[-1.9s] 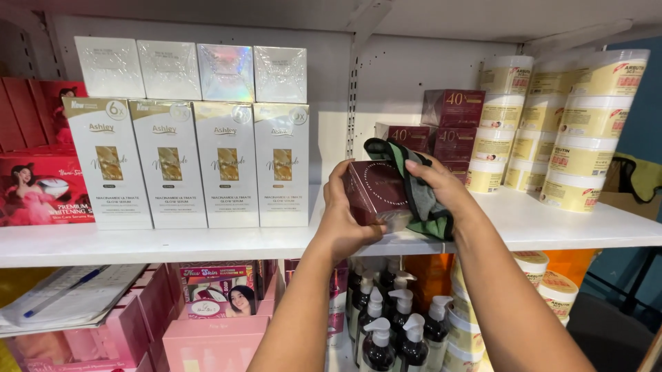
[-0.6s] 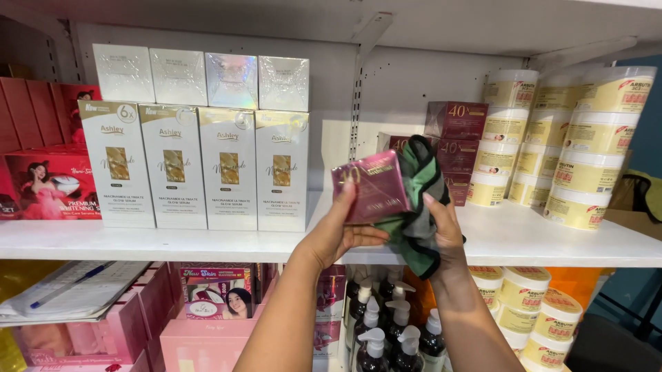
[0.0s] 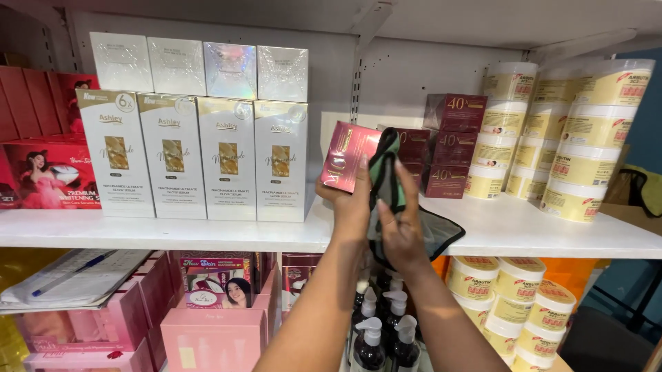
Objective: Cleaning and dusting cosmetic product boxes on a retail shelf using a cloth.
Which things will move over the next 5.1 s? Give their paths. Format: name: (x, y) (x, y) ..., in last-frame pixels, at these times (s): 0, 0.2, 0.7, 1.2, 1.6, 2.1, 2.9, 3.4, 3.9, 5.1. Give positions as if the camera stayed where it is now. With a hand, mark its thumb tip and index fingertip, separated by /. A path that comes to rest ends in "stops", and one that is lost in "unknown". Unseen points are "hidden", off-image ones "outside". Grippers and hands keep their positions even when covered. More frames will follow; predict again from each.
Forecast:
green and gray cloth: (398, 202) (420, 194) (421, 197) (415, 200) (424, 206) (422, 256) (404, 221) (449, 229) (400, 243) (490, 250)
maroon 40X cosmetic box: (352, 158) (381, 168) (384, 175) (373, 175) (376, 189) (419, 195) (381, 233) (363, 207) (319, 191) (345, 200)
left hand: (363, 163)/(324, 172) (391, 175)/(353, 179) (398, 189)/(375, 174) (374, 188)/(341, 181) (388, 203)/(348, 180) (407, 211)/(379, 172) (403, 251)/(354, 191) (395, 242)/(316, 192) (347, 216)/(276, 187) (373, 228)/(306, 189)
right hand: (383, 202)/(405, 165) (414, 185)/(433, 158) (421, 186)/(440, 160) (420, 190)/(428, 163) (423, 201)/(431, 177) (451, 210)/(418, 197) (367, 170)/(365, 156) (422, 173)/(410, 162) (329, 205)/(324, 173) (439, 215)/(428, 201)

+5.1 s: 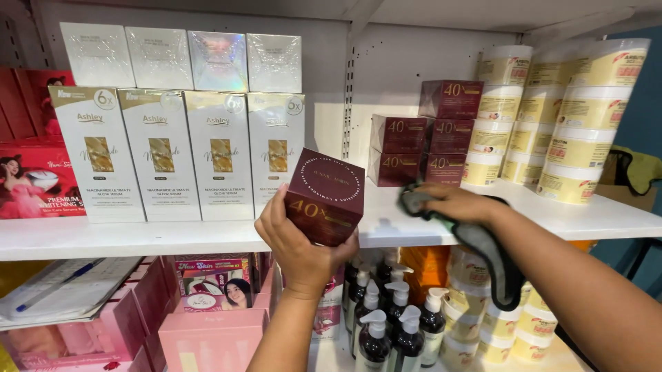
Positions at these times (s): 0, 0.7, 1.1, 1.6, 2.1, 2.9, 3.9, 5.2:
green and gray cloth: (474, 238) (438, 264) (505, 222) (471, 211) (490, 216) (490, 216) (490, 216) (447, 212)
maroon 40X cosmetic box: (325, 196) (349, 167) (351, 173) (347, 175) (356, 176) (324, 167) stops
left hand: (355, 223)/(284, 187) (380, 187)/(313, 150) (382, 191)/(314, 156) (386, 188)/(313, 160) (377, 204)/(323, 159) (307, 189)/(294, 179) (327, 202)/(325, 185) (380, 181)/(361, 167)
right hand: (423, 206)/(411, 192) (400, 229)/(375, 207) (481, 188)/(462, 179) (416, 190)/(417, 168) (352, 197)/(362, 150) (319, 177)/(337, 149) (333, 168)/(329, 149) (402, 174)/(428, 148)

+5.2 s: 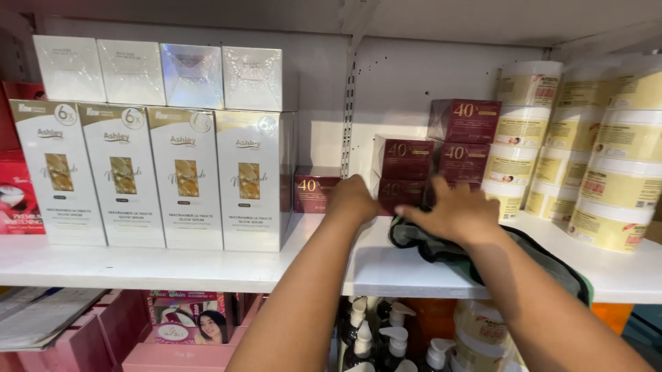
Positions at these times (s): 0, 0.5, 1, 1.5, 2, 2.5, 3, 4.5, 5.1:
green and gray cloth: (465, 250) (508, 220) (466, 197) (466, 195) (467, 193) (480, 186) (446, 218) (429, 300) (444, 288)
maroon 40X cosmetic box: (403, 158) (404, 158) (404, 154) (406, 158) (404, 153) (399, 155) (387, 208) (397, 237) (404, 256)
left hand: (381, 212)/(361, 193) (429, 169)/(365, 142) (421, 178)/(376, 155) (425, 172)/(372, 158) (416, 164)/(374, 145) (416, 166)/(355, 154) (446, 277)/(373, 180) (440, 296)/(318, 223) (397, 273)/(357, 252)
right hand: (409, 205)/(443, 174) (498, 186)/(515, 156) (466, 180)/(485, 145) (472, 187)/(495, 154) (474, 181)/(496, 152) (500, 175)/(527, 148) (461, 227)/(472, 165) (472, 255)/(449, 240) (475, 226)/(443, 204)

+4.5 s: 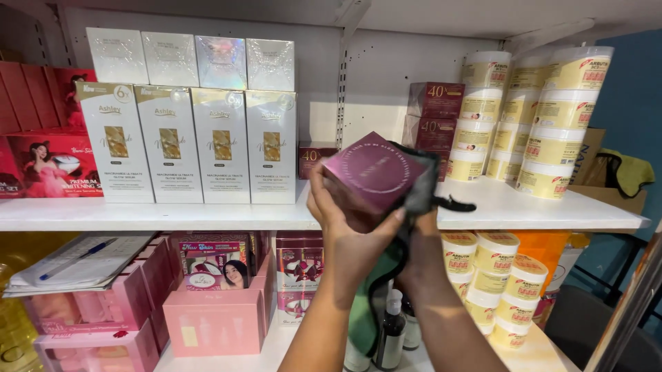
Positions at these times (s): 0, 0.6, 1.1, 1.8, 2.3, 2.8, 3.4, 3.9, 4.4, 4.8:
green and gray cloth: (398, 243) (405, 231) (401, 230) (378, 207) (408, 199) (392, 197) (399, 251) (343, 266) (360, 231) (360, 243)
maroon 40X cosmetic box: (370, 178) (375, 195) (366, 192) (328, 188) (356, 208) (308, 190) (347, 228) (332, 171) (326, 180) (338, 201)
left hand: (399, 212)/(314, 162) (369, 197)/(341, 190) (354, 188)/(335, 188) (358, 206)/(300, 189) (370, 232)/(327, 203) (333, 223)/(272, 168) (359, 266)/(300, 158) (340, 194)/(273, 154) (357, 211)/(289, 179) (350, 229)/(301, 187)
right hand: (425, 193)/(411, 186) (425, 166)/(405, 157) (431, 168)/(398, 166) (377, 223)/(391, 208) (407, 225)/(377, 212) (425, 181)/(419, 164) (357, 172)/(348, 176) (367, 190)/(342, 184) (381, 195)/(357, 191) (394, 175)/(377, 172)

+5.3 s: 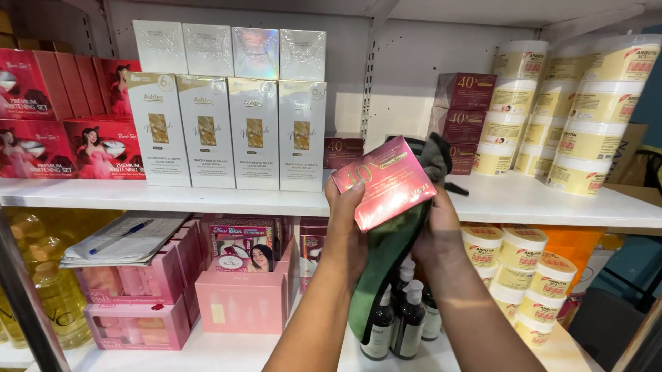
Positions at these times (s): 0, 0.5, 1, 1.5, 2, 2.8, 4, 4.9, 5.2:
green and gray cloth: (393, 243) (385, 266) (477, 173) (431, 166) (431, 166) (431, 166) (431, 166) (485, 173) (485, 168)
maroon 40X cosmetic box: (384, 183) (390, 171) (392, 160) (404, 155) (370, 121) (345, 121) (353, 120) stops
maroon 40X cosmetic box: (429, 145) (429, 145) (429, 145) (429, 145) (429, 145) (429, 145) (429, 145) (488, 122) (479, 123)
left hand: (358, 186)/(352, 167) (402, 209)/(355, 157) (398, 179)/(364, 137) (397, 164)/(374, 124) (377, 167)/(340, 148) (365, 173)/(328, 151) (374, 171)/(336, 147) (413, 156)/(398, 121) (440, 162)/(414, 139)
right hand: (422, 180)/(400, 176) (426, 215)/(405, 207) (474, 131)/(507, 103) (417, 169)/(413, 109) (373, 132)/(374, 101) (341, 127)/(354, 104) (382, 142)/(387, 129) (479, 150)/(495, 123) (469, 147)/(486, 128)

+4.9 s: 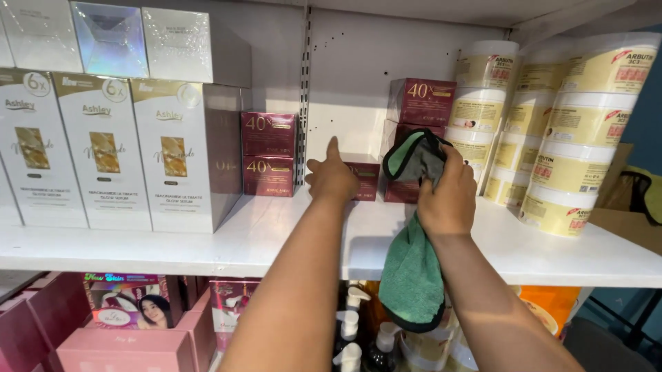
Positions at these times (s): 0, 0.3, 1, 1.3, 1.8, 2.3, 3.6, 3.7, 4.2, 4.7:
green and gray cloth: (414, 232) (415, 223) (417, 239) (421, 235) outside (246, 370) hidden hidden outside outside
maroon 40X cosmetic box: (359, 178) (361, 180) (343, 197) (305, 205) hidden hidden (207, 284) (189, 287) (190, 359) (260, 261)
left hand: (349, 186)/(331, 140) (383, 193)/(354, 162) (364, 202)/(330, 169) (338, 226)/(272, 156) (340, 243)/(258, 201) (329, 269)/(217, 163) (314, 247)/(250, 213) (301, 248)/(239, 211) (255, 262)/(229, 227) (329, 251)/(263, 207)
right hand: (428, 182)/(447, 146) (415, 177)/(437, 152) (413, 184)/(427, 166) (449, 168)/(469, 160) (270, 214)/(268, 185) (283, 226)/(279, 187) (356, 226)/(352, 190) (337, 239)/(353, 196) (384, 202)/(359, 198) (407, 238)/(378, 241)

